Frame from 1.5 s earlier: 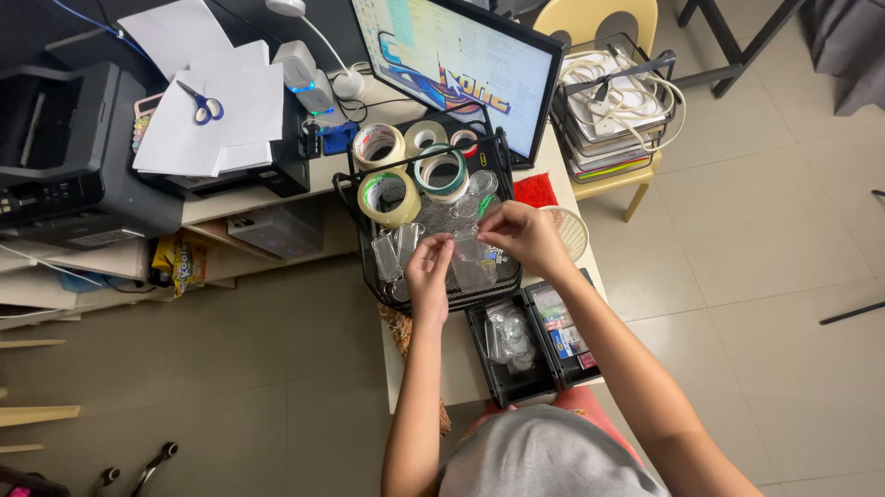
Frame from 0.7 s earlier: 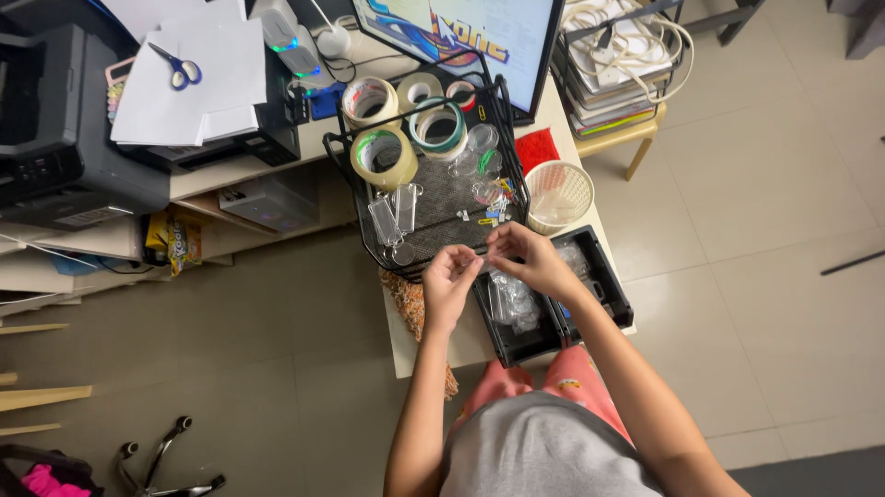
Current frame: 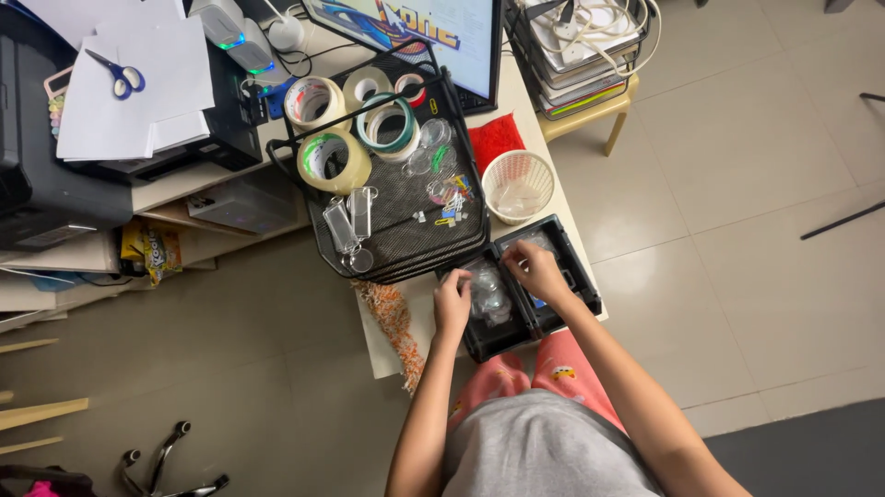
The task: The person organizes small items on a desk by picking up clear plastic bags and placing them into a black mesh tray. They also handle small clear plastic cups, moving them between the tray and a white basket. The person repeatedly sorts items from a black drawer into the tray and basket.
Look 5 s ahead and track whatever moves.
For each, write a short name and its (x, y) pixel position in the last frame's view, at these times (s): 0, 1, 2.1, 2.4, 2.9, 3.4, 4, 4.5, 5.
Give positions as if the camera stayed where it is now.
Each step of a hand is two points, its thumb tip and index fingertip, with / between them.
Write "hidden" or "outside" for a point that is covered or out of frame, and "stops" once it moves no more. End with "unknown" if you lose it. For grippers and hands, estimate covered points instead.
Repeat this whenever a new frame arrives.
small clear plastic bag: (514, 200) (522, 204) (479, 257) (446, 259) (423, 266) (400, 258) (367, 270) (368, 277) (370, 280)
left hand: (468, 281)/(468, 275) (521, 229)/(508, 214) (485, 273)/(479, 271) (457, 273)/(452, 271) (424, 291)/(419, 286) (404, 292)/(394, 284) (380, 296)/(360, 276) (376, 289)/(369, 287) (393, 294)/(354, 272)
right hand: (509, 262)/(508, 256) (529, 204)/(527, 200) (506, 256)/(508, 252) (467, 277)/(470, 268) (434, 283)/(440, 278) (414, 298)/(407, 282) (379, 304)/(373, 289) (382, 292)/(379, 282) (391, 275)/(395, 277)

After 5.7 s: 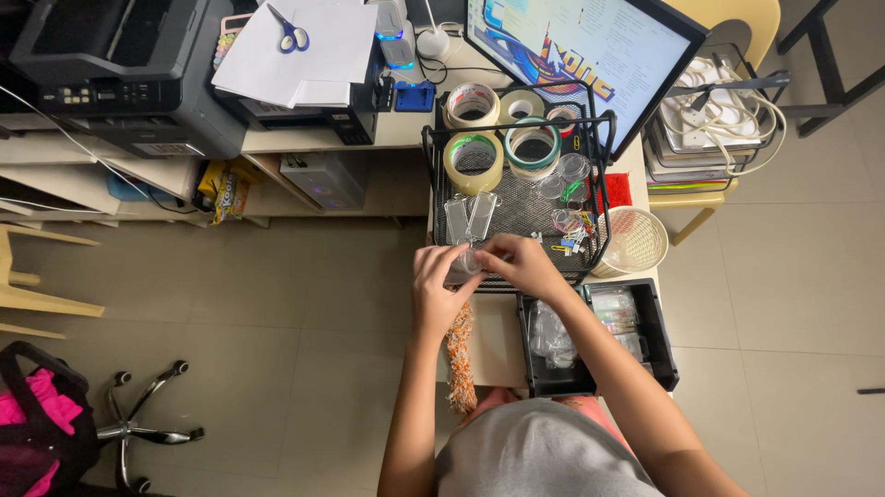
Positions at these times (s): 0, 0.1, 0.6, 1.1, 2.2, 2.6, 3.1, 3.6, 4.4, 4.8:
small clear plastic bag: (466, 262) (464, 262) (461, 261) (475, 256) (491, 250) (500, 249) (499, 250) (498, 265) (517, 260) (559, 262)
clear rectangular keychain: (481, 215) (481, 215) (486, 218) (522, 234) (511, 234) (507, 243) (502, 250) (499, 268) (519, 264) (564, 266)
left hand: (482, 274)/(464, 245) (482, 272)/(461, 244) (482, 266)/(460, 240) (497, 263)/(478, 233) (510, 253)/(490, 220) (518, 251)/(504, 219) (514, 248)/(504, 215) (491, 245)/(492, 242) (508, 242)/(508, 239) (545, 251)/(539, 239)
right hand: (480, 258)/(485, 257) (491, 238)/(494, 232) (496, 243)/(486, 211) (517, 236)/(497, 204) (520, 223)/(540, 224) (513, 235)/(528, 231) (512, 244)/(513, 233) (516, 276)/(513, 254) (542, 258)/(548, 249) (584, 260)/(585, 253)

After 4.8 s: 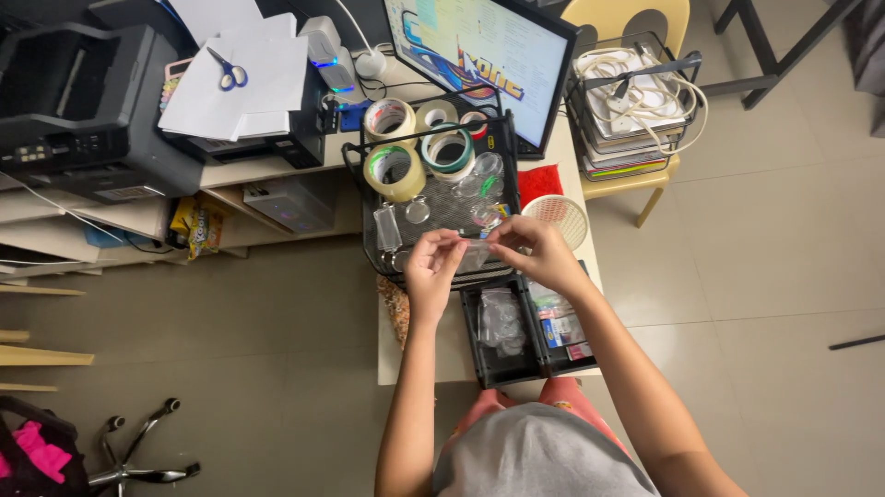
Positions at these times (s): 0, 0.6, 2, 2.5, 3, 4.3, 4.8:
small clear plastic bag: (473, 253) (584, 263) (574, 276) (542, 278) stops
small clear plastic bag with contents: hidden hidden hidden hidden (485, 289) (489, 313) (489, 309)
clear rectangular keychain: (473, 255) (566, 273) (562, 287) (536, 285) (531, 285) hidden hidden
left hand: (461, 245)/(455, 234) (561, 260)/(546, 244) (556, 284)/(552, 274) (526, 291)/(526, 286) (508, 305)/(510, 298) (467, 299)/(471, 296) (465, 314)/(470, 315)
right hand: (491, 248)/(493, 242) (576, 262)/(579, 259) (573, 284)/(575, 279) (554, 300)/(553, 287) (546, 295)/(549, 274) (480, 339)/(478, 333) (477, 333)/(477, 328)

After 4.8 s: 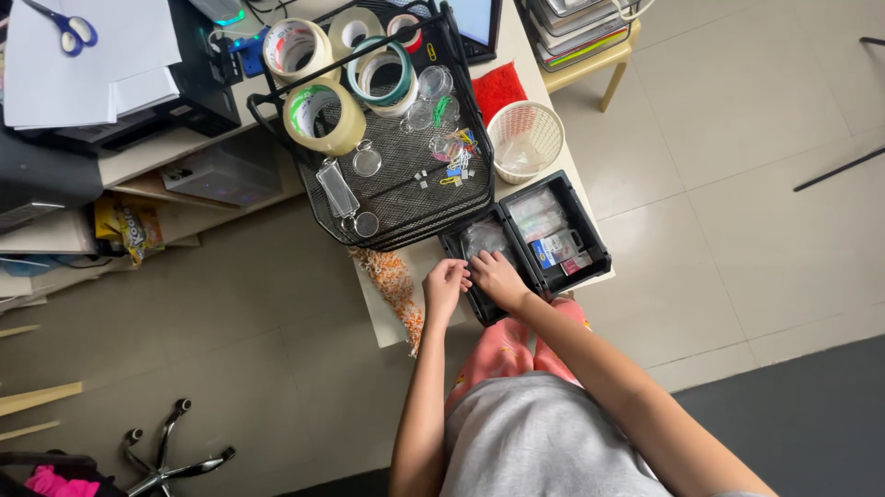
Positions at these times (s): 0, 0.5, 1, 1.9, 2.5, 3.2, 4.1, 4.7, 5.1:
small clear plastic bag with contents: (485, 253) (479, 254) (480, 240) (492, 255) (503, 259) (544, 233) (539, 230) (532, 239) (528, 241)
left hand: (461, 264)/(466, 264) (456, 260)/(462, 262) (455, 263)/(462, 265) (491, 253)/(485, 237) (497, 235)/(497, 232) (534, 240)/(534, 230) (532, 234)/(535, 215) (534, 239)/(533, 212) (532, 237)/(527, 223)
right hand: (479, 280)/(477, 275) (485, 281)/(479, 270) (483, 247)/(480, 238) (499, 243)/(496, 237) (508, 250)/(508, 227) (566, 218)/(560, 210) (555, 218)/(557, 206) (545, 234)/(548, 226) (541, 237)/(540, 229)

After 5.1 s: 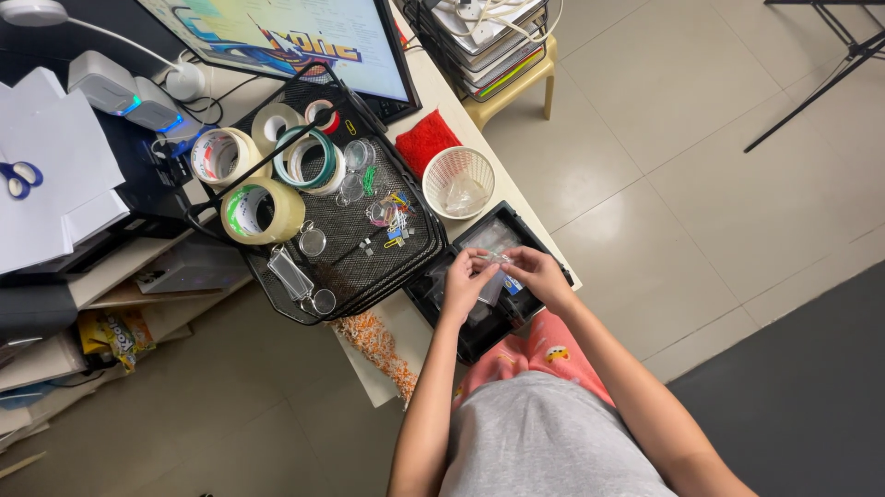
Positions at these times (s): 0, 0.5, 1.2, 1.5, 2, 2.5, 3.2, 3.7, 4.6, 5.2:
small clear plastic bag with contents: (494, 271) (490, 257) (496, 251) (491, 248) (504, 242) stops
small clear plastic bag: (462, 193) (462, 193) (462, 193) (462, 193) (462, 193) (462, 193) (462, 193) (468, 187) (509, 155) (506, 220)
clear rectangular keychain: (292, 273) (292, 273) (292, 273) (292, 273) (292, 273) (301, 262) (339, 242) stops
clear rectangular keychain: (286, 277) (286, 277) (286, 277) (286, 277) (286, 277) (294, 275) (309, 267) stops
left hand: (496, 267)/(488, 254) (475, 263)/(473, 254) (495, 275)/(495, 273) (499, 279)/(496, 273) (419, 277)/(414, 270) (340, 291)/(309, 275) (450, 216)/(450, 206) (483, 202)/(480, 193) (491, 208)/(485, 201) (474, 238)/(475, 239)
right hand: (503, 267)/(501, 258) (508, 240)/(515, 236) (506, 265)/(513, 238) (506, 267)/(502, 245) (419, 272)/(403, 256) (332, 284)/(309, 271) (468, 183)/(460, 185) (450, 199)/(451, 195) (510, 138)/(511, 142) (493, 237)/(488, 228)

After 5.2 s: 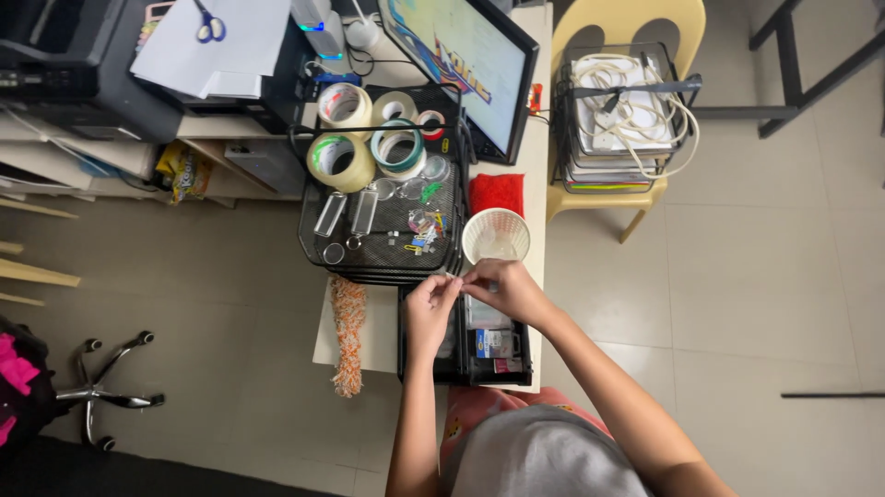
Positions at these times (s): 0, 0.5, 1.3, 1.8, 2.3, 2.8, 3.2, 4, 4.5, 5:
small clear plastic bag: (463, 280) (390, 296) (297, 294) (279, 293) (287, 283) (277, 278) (274, 274) (283, 276) (299, 282) (314, 291)
clear rectangular keychain: (364, 213) (364, 213) (364, 213) (359, 216) (380, 219) (380, 211) (360, 228) (348, 259) (354, 271) (366, 282)
left hand: (457, 281)/(458, 283) (409, 297)/(403, 301) (352, 294)/(328, 269) (337, 287)/(320, 263) (345, 281)/(331, 255) (341, 275)/(326, 248) (343, 267)/(320, 241) (353, 267)/(335, 235) (360, 269)/(354, 239) (366, 265)/(369, 260)
right hand: (465, 290)/(466, 281) (411, 299)/(409, 284) (337, 275)/(348, 280) (384, 232)/(363, 230) (378, 230)/(367, 214) (369, 209)/(371, 200) (379, 214)/(387, 207) (349, 252)/(358, 245) (360, 264)/(366, 256) (373, 282)/(379, 273)

